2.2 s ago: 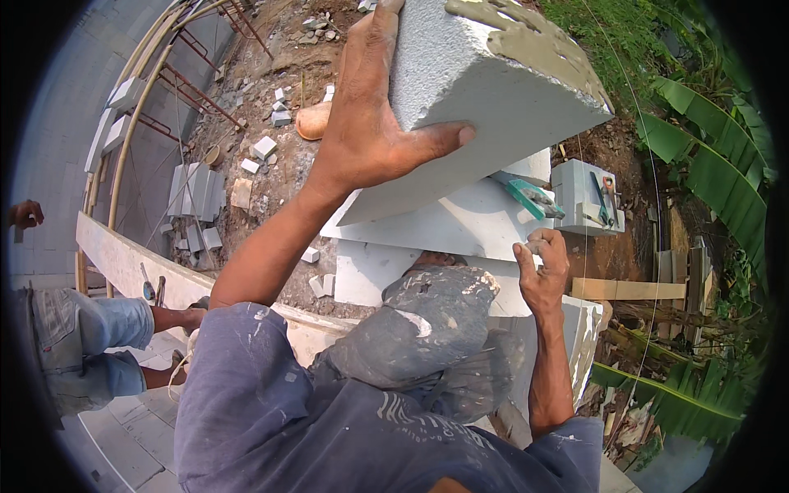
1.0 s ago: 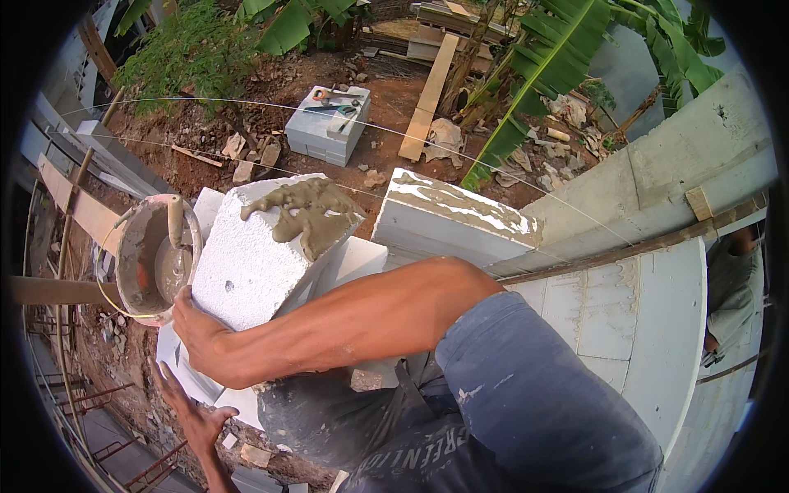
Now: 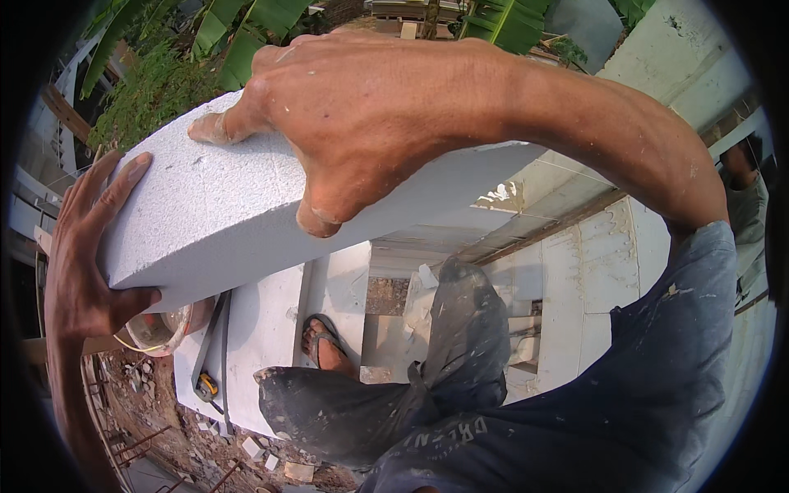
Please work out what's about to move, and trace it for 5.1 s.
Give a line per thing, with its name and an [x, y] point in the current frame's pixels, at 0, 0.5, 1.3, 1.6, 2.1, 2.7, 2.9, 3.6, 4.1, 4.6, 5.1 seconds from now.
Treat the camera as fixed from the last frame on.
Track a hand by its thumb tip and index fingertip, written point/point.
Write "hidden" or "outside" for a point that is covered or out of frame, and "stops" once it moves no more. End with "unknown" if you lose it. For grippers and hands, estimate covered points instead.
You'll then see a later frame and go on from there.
white aerated concrete block: [284, 210] [419, 36] [454, 149] [451, 156] [446, 158] [450, 164] [444, 158] [459, 166] stops
left hand: [133, 303]/[143, 159] [327, 40]/outside [398, 151]/[442, 108] [393, 162]/[436, 118] [390, 167]/[432, 124] [399, 170]/[434, 128] [400, 124]/[412, 79] [287, 358]/[284, 358] [168, 357]/[171, 361] [189, 329]/[199, 337] [165, 369]/[167, 377]
right hand: [338, 196]/[259, 126] [487, 55]/outside [497, 168]/[466, 117] [493, 174]/[461, 126] [493, 177]/[460, 130] [492, 187]/[465, 131] [497, 164]/[488, 128] [431, 257]/[439, 268] [437, 261]/[435, 256] [352, 180]/[358, 185] [331, 218]/[338, 214]

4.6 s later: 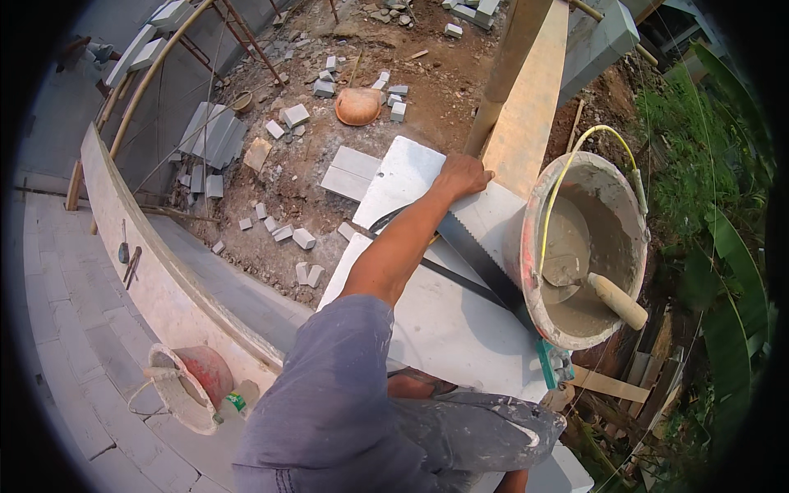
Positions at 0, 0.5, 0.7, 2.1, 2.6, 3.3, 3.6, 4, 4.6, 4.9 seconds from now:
metal claw hammer: hidden hidden hidden [360, 471] outside outside outside outside outside outside
left hand: [492, 175]/[472, 179] [464, 143]/[448, 131] [453, 322]/[441, 313] [541, 488]/[543, 470] [522, 490]/outside outside outside outside outside outside
right hand: [552, 408]/[545, 404] [538, 419]/[536, 416] outside [363, 468]/[360, 471] outside outside outside outside outside outside

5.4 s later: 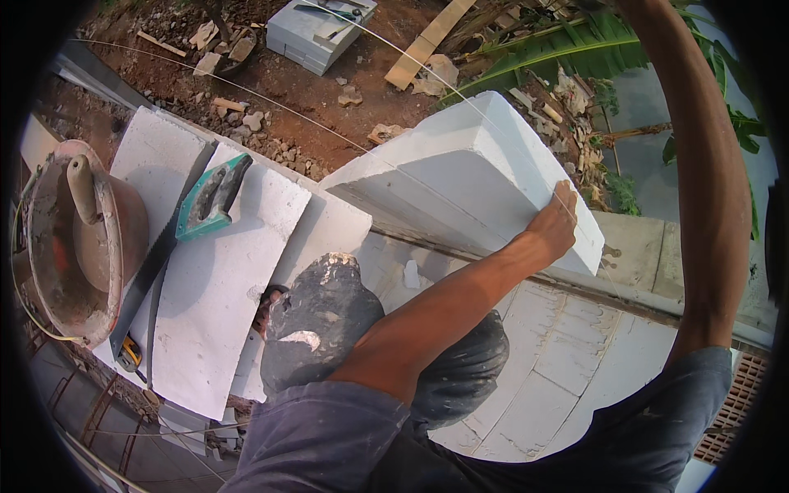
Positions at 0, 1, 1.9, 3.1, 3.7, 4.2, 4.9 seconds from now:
metal claw hammer: [524, 100] [451, 35] [646, 303] [594, 289] [585, 285] [575, 292] [574, 300]
left hand: [559, 238]/[565, 216] [562, 237]/[571, 216] [548, 234]/[563, 210] [445, 356]/[465, 347] unknown
right hand: outside [531, 49]/[532, 46] [628, 310]/[610, 315] [592, 294]/[580, 311] [582, 294]/[573, 311] [573, 303]/[566, 318] [574, 317]/[570, 325]

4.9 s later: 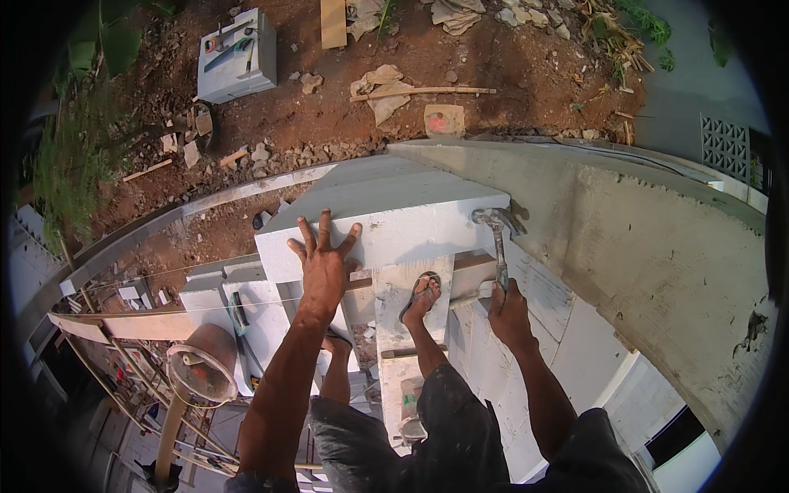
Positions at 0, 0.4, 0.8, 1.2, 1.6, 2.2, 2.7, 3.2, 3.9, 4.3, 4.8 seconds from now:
metal claw hammer: [501, 261] [497, 257] [493, 254] [485, 266] [465, 267] [443, 264] [453, 298] [445, 344] [426, 355] [412, 366] [434, 341]
left hand: [353, 268]/[357, 231] [369, 262]/[356, 231] [337, 247]/[318, 212] [324, 264]/[311, 214] [322, 266]/[310, 216] [317, 263]/[306, 213] [319, 255]/[307, 208] [317, 254]/[304, 205] [318, 250]/[304, 210] [309, 231]/[296, 194] [330, 241]/[317, 200]
right hand: [494, 287]/[501, 289] [490, 281]/[496, 283] [487, 280]/[494, 282] [479, 307]/[481, 305] [463, 303]/[463, 305] [442, 293]/[447, 288] [437, 327]/[448, 311] [450, 364]/[459, 365] [422, 375]/[432, 370] [410, 385]/[424, 383] [433, 371]/[434, 358]

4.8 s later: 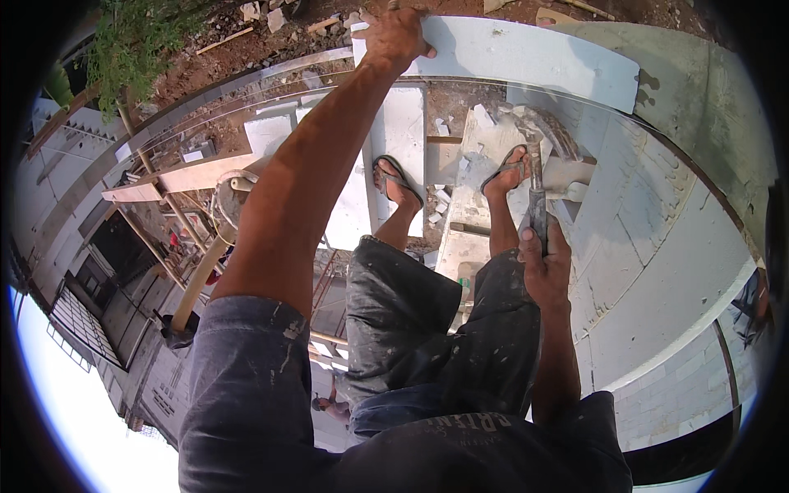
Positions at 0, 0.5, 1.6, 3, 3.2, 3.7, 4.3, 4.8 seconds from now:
metal claw hammer: [536, 191] outside [428, 7] [344, 47] [269, 44] [302, 24] outside [311, 47]
left hand: [437, 59]/[431, 18] [468, 77]/[416, 24] [466, 85]/[401, 41] [481, 25]/[455, 11] [490, 30]/[469, 18] [483, 22]/[454, 8] [481, 43]/[460, 31] [512, 54]/[485, 39]
right hand: [527, 226]/[528, 216] [510, 5]/[517, 6] [450, 16]/[455, 26] [328, 29]/[326, 19] [279, 27]/[282, 13] [323, 6]/outside outside [310, 34]/[317, 18]

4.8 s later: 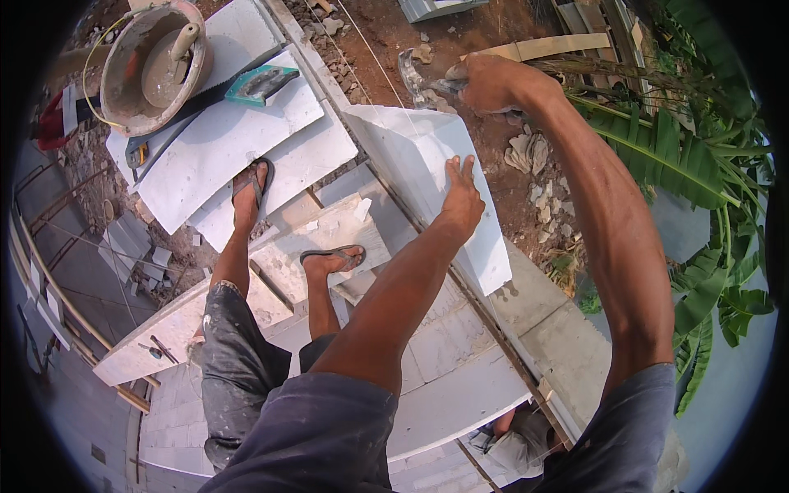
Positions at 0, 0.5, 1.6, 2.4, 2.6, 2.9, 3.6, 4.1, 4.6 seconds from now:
metal claw hammer: [438, 85] [458, 95] [342, 363] [324, 324] [321, 327] [318, 326] [317, 326] [315, 326] [327, 328]
left hand: [469, 221]/[463, 196] [470, 221]/[464, 198] [423, 158]/[438, 126] [422, 143]/[434, 112] [425, 148]/[436, 118] [426, 151]/[435, 118] [424, 149]/[437, 117] [427, 154]/[436, 122] [422, 149]/[428, 118]
right hand: [463, 93]/[468, 86] [481, 118]/[487, 112] [331, 372]/[328, 378] [309, 342]/[316, 353] [308, 343]/[315, 351] [304, 343]/[312, 350] [307, 339]/[312, 347] [305, 340]/[312, 348] [319, 344]/[324, 349]

